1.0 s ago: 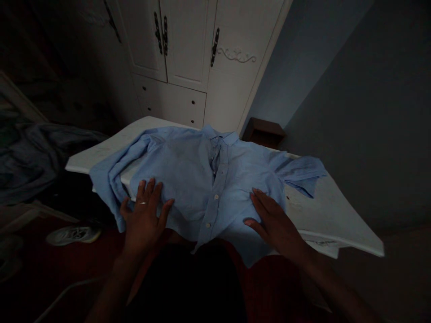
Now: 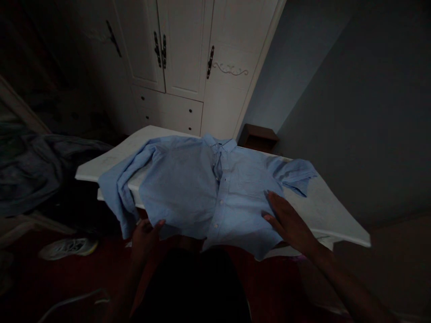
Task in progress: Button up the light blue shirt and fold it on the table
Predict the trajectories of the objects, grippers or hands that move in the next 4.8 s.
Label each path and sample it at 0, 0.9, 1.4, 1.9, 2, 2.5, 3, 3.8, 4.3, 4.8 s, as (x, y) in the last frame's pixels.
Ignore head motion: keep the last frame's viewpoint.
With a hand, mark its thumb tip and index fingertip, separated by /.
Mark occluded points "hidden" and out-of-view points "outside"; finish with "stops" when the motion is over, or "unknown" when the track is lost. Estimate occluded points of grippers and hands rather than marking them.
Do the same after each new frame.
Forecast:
light blue button-up shirt: (220, 191) (218, 195) (220, 193) (220, 186) (220, 186) stops
right hand: (266, 218)/(269, 194) (252, 200)/(248, 184) (239, 182)/(224, 169) (225, 178)/(216, 173) (225, 177)/(220, 178) (227, 183)/(221, 182) (221, 181)/(219, 184) stops

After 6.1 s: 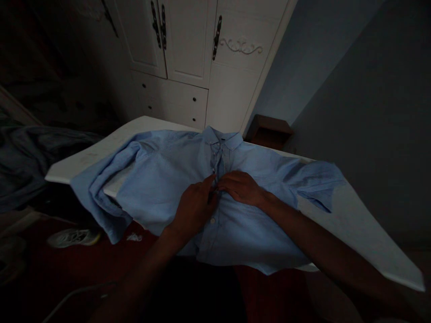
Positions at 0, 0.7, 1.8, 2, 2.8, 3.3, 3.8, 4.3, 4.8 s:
left hand: (215, 194)/(217, 177) (214, 193)/(213, 175) (213, 190)/(213, 173) (214, 190)/(214, 173) (214, 185)/(214, 189) (212, 187)/(211, 194) (211, 193)/(209, 189) (207, 209)/(199, 179) (193, 191)/(187, 178)
right hand: (221, 187)/(218, 190) (224, 186)/(219, 183) (220, 192)/(219, 193) (220, 191)/(219, 193) (221, 192)/(219, 192) (220, 192)/(220, 194) (214, 192)/(218, 194) (228, 203)/(231, 172) (235, 196)/(231, 176)

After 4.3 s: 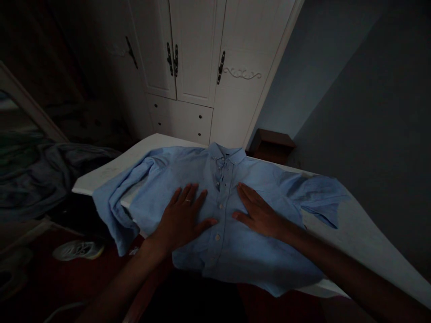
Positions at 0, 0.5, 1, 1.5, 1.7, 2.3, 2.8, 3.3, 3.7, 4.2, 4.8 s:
left hand: (213, 222)/(206, 192) (201, 204)/(195, 191) (212, 189)/(217, 189) (225, 181)/(226, 184) (225, 182)/(226, 184) (224, 181)/(226, 178) (222, 183)/(226, 178) (224, 182)/(225, 178) (227, 186)/(227, 175) (221, 185)/(224, 174) (223, 183)/(227, 176)
right hand: (233, 216)/(236, 185) (240, 209)/(236, 189) (230, 183)/(220, 182) (230, 179)/(228, 182) (229, 182)/(226, 183) (229, 183)/(226, 183) (230, 183)/(226, 184) (230, 183)/(226, 183) (228, 183)/(227, 184) (229, 179)/(225, 182) (229, 181)/(228, 184)

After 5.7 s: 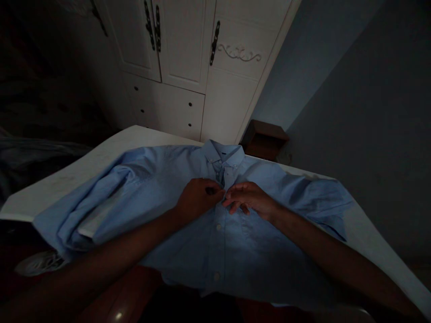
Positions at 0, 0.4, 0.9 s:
left hand: (223, 191)/(223, 196) (219, 189)/(219, 196) (217, 193)/(219, 179)

